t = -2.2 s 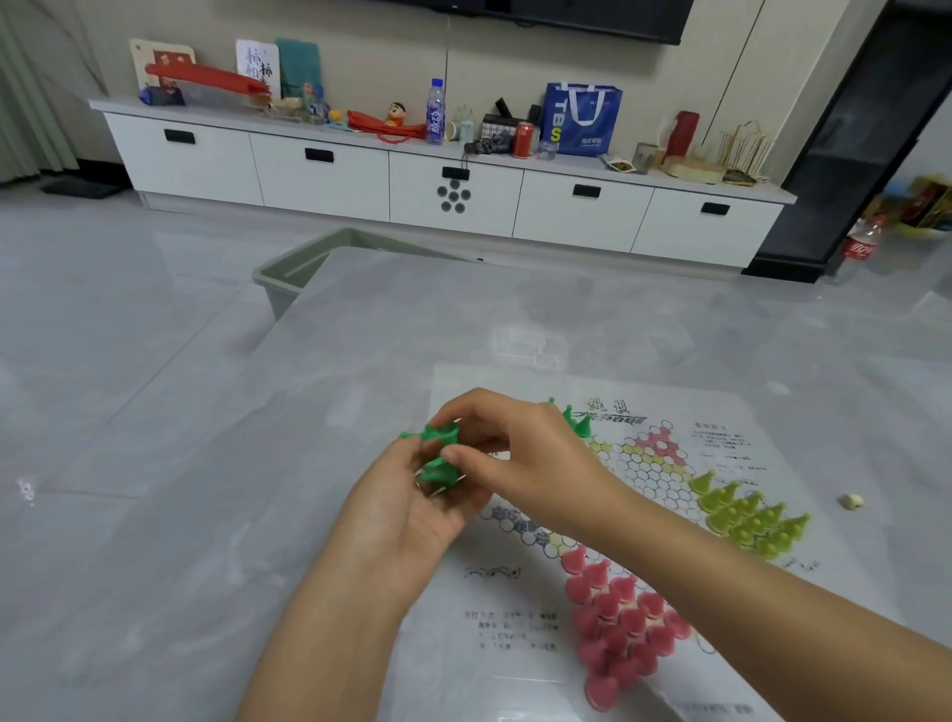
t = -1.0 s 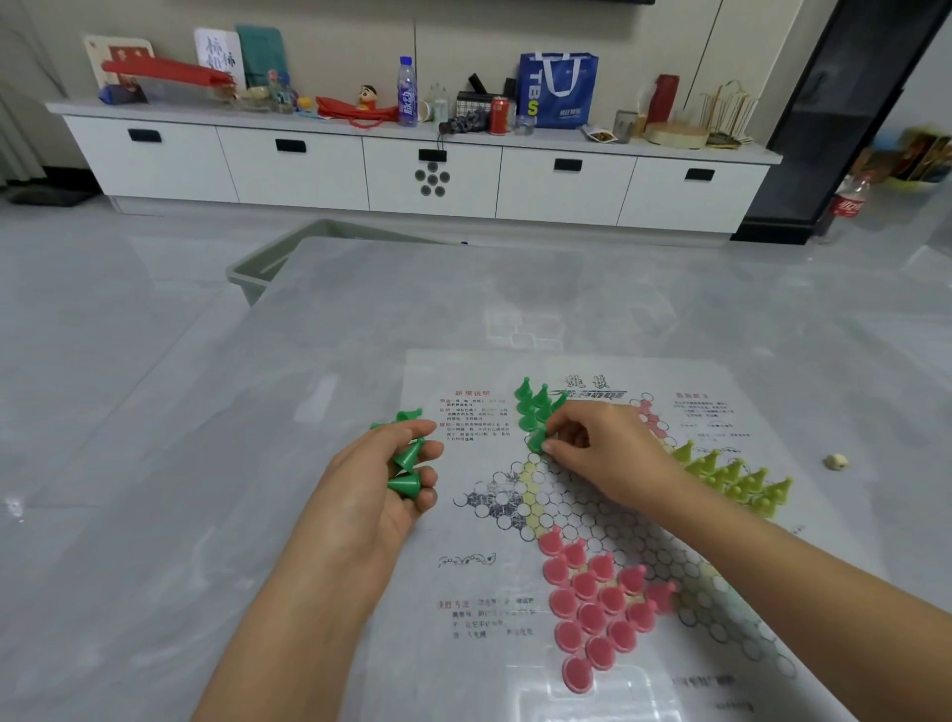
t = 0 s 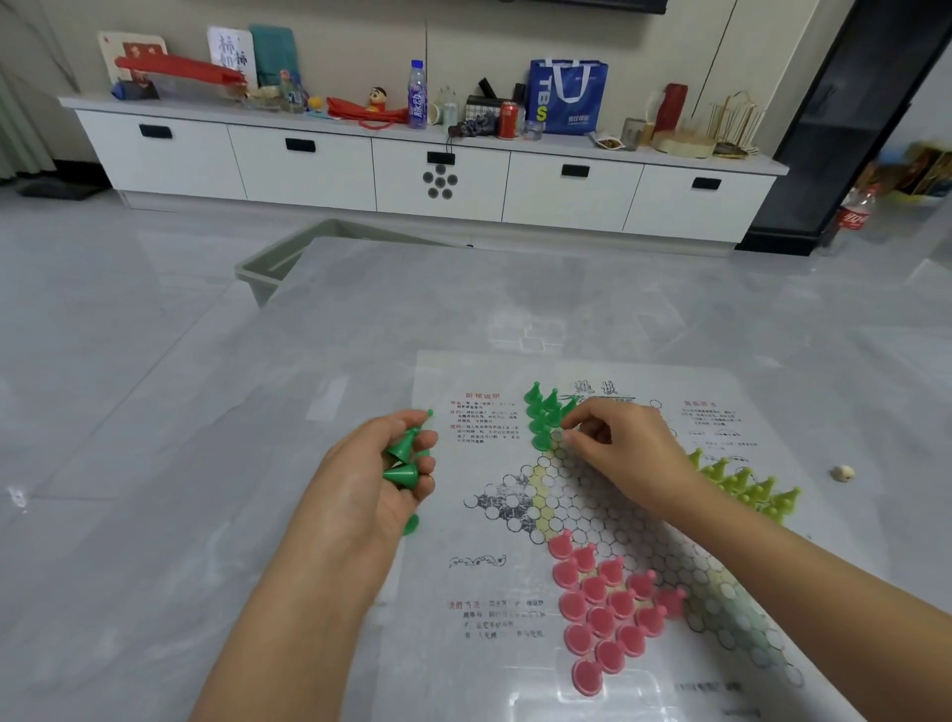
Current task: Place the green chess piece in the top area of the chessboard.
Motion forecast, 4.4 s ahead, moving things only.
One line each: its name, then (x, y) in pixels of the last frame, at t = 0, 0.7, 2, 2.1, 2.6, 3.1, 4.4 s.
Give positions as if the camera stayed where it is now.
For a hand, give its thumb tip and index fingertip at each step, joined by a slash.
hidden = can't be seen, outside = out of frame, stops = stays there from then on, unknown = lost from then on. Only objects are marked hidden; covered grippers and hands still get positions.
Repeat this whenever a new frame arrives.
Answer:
green cone piece: hidden (425, 444) (560, 435) stops
green cone piece: (402, 447) (341, 404) (400, 410) (400, 408) (418, 403) (492, 447) (574, 426)
green cone piece: (402, 475) (339, 460) (381, 472) (383, 472) (397, 473) hidden hidden
left hand: (414, 423)/(434, 415) (356, 400)/(353, 384) (409, 412)/(415, 407) (409, 411)/(415, 408) (424, 407)/(443, 396) (482, 433)/(467, 440) (421, 468)/(450, 435)
right hand: (560, 431)/(556, 425) (418, 449)/(423, 432) (561, 429)/(560, 426) (561, 429)/(560, 426) (579, 406)/(576, 406) (487, 446)/(470, 437) (574, 418)/(573, 411)

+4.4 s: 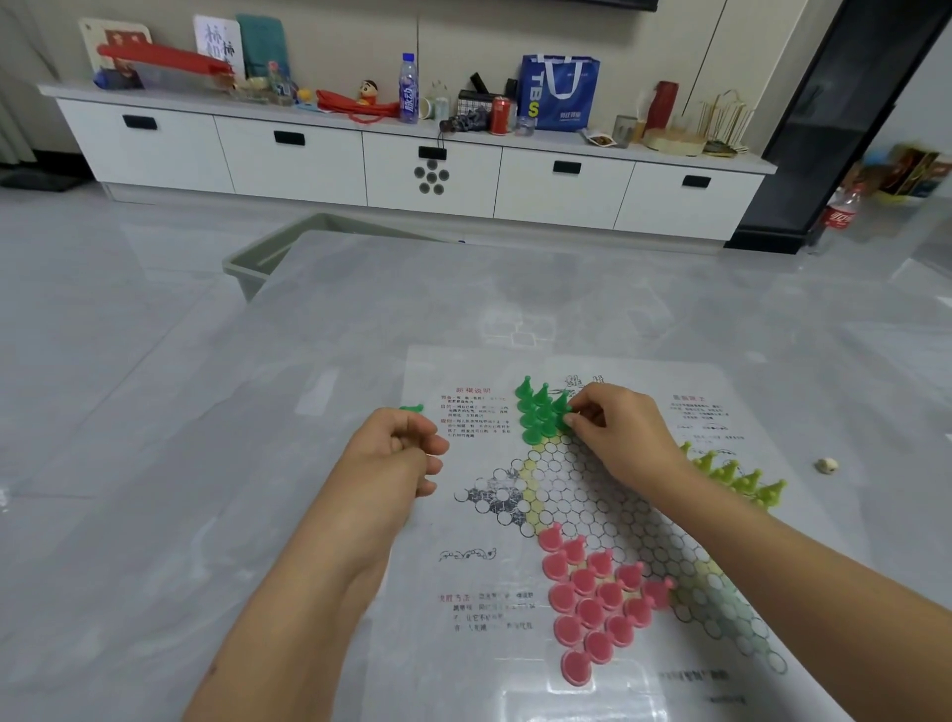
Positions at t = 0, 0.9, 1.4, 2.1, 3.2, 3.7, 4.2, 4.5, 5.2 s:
green cone piece: hidden (409, 414) (433, 392) (588, 416) (581, 410) stops
green cone piece: (393, 514) (393, 514) (393, 514) (393, 514) (393, 514) (387, 520) (527, 419) (570, 435) (535, 452)
green cone piece: hidden hidden (319, 403) hidden hidden (339, 408) (364, 391) (429, 413) (414, 414)
left hand: (411, 462)/(439, 428) (304, 363)/(316, 378) (294, 351)/(319, 380) (360, 383)/(367, 389) (367, 383)/(374, 393) (330, 381)/(339, 377) (352, 378)/(356, 377) (416, 403)/(425, 399) (407, 399)/(416, 395)
right hand: (564, 412)/(563, 405) (447, 398)/(417, 386) (430, 388)/(420, 373) (592, 411)/(578, 401) (586, 407)/(578, 394) (373, 493)/(414, 477) (525, 410)/(526, 411) (566, 428)/(568, 425) (534, 445)/(531, 437)

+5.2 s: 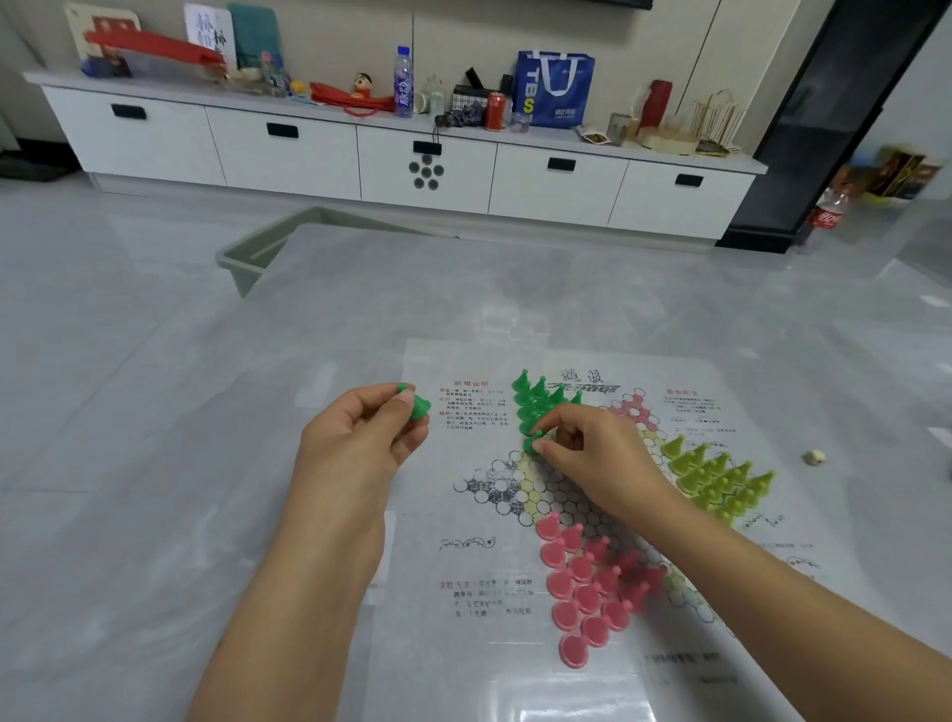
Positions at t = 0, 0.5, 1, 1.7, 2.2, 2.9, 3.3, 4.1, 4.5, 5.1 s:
green cone piece: hidden (388, 412) (399, 427) (550, 416) (594, 387) (560, 431) (549, 431) stops
green cone piece: hidden hidden hidden (461, 450) (448, 456) (440, 448) (439, 447) (520, 456) (582, 406) (566, 431)
green cone piece: hidden hidden hidden (466, 467) (443, 475) (434, 467) (434, 466) (465, 471) (480, 473) (475, 476)
green cone piece: (416, 405) (278, 422) (302, 452) (457, 484) (430, 499) (420, 493) (418, 492) (451, 498) (467, 501) (459, 502)
left hand: (409, 390)/(418, 387) (278, 393)/(291, 380) (302, 413)/(319, 392) (467, 428)/(498, 421) (458, 443)/(480, 440) (447, 439)/(469, 434) (443, 436)/(468, 432) (505, 458)/(511, 468) (496, 446)/(507, 449) (476, 470)/(498, 445)
right hand: (532, 437)/(529, 430) (422, 444)/(406, 399) (379, 433)/(377, 413) (506, 409)/(503, 401) (594, 384)/(584, 378) (562, 428)/(559, 420) (548, 428)/(545, 424) (508, 452)/(509, 464) (570, 409)/(571, 414) (567, 421)/(566, 419)

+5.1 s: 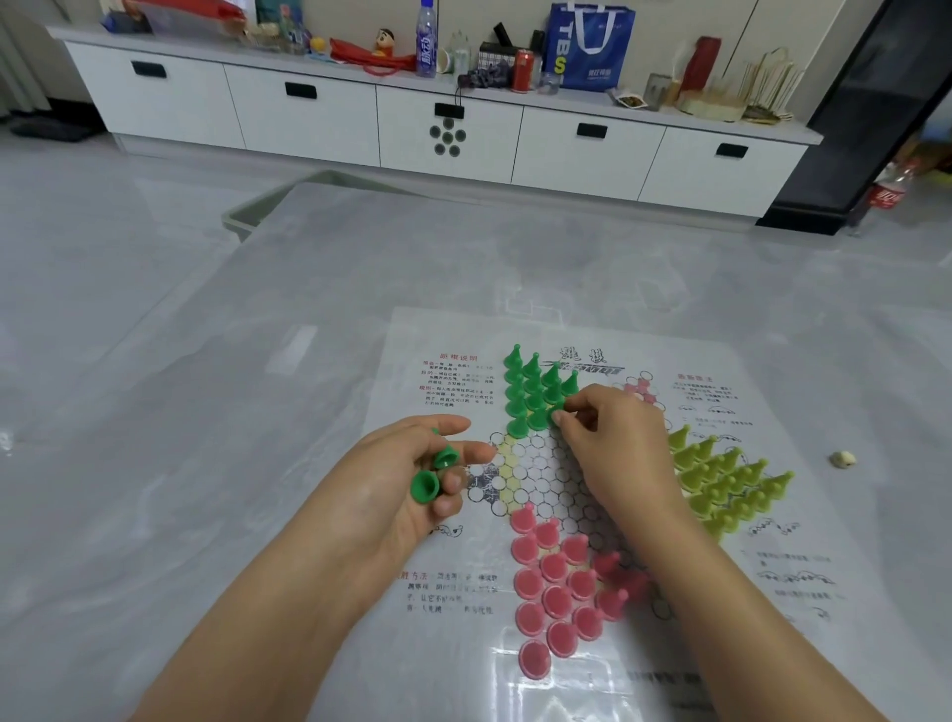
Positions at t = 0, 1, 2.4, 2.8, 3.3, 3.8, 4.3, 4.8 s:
green cone piece: (445, 459) (473, 442) (575, 407) stops
green cone piece: (425, 485) hidden (404, 472) (405, 473) (405, 473) (452, 447) (604, 354) (604, 384)
left hand: (446, 452)/(474, 425) (481, 430)/(496, 419) (419, 405)/(458, 398) (419, 409)/(457, 402) (420, 409)/(458, 401) (440, 406)/(473, 401) (462, 419)/(462, 358) (462, 476)/(451, 400)
right hand: (558, 403)/(558, 402) (476, 446)/(475, 441) (590, 401)/(582, 400) (581, 399)/(578, 383) (582, 397)/(579, 390) (472, 439)/(448, 419) (585, 359)/(585, 348) (610, 377)/(601, 370)

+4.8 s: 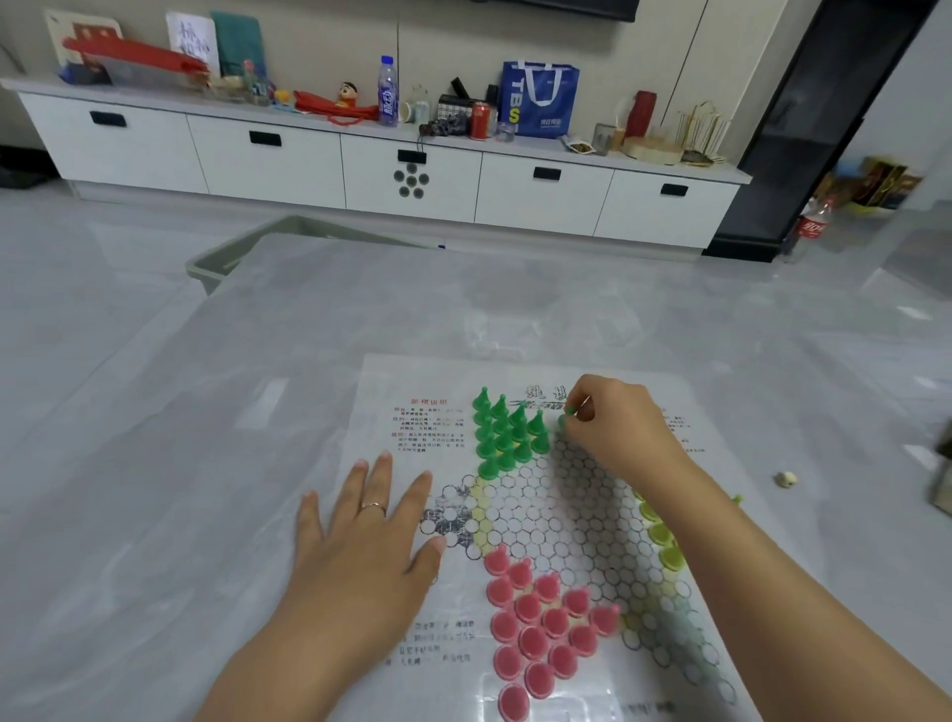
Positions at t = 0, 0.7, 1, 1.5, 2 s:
right hand: (573, 414)/(564, 408) (557, 423)/(551, 413) (753, 426)/(741, 407) (729, 447)/(715, 437) (557, 497)/(539, 472)

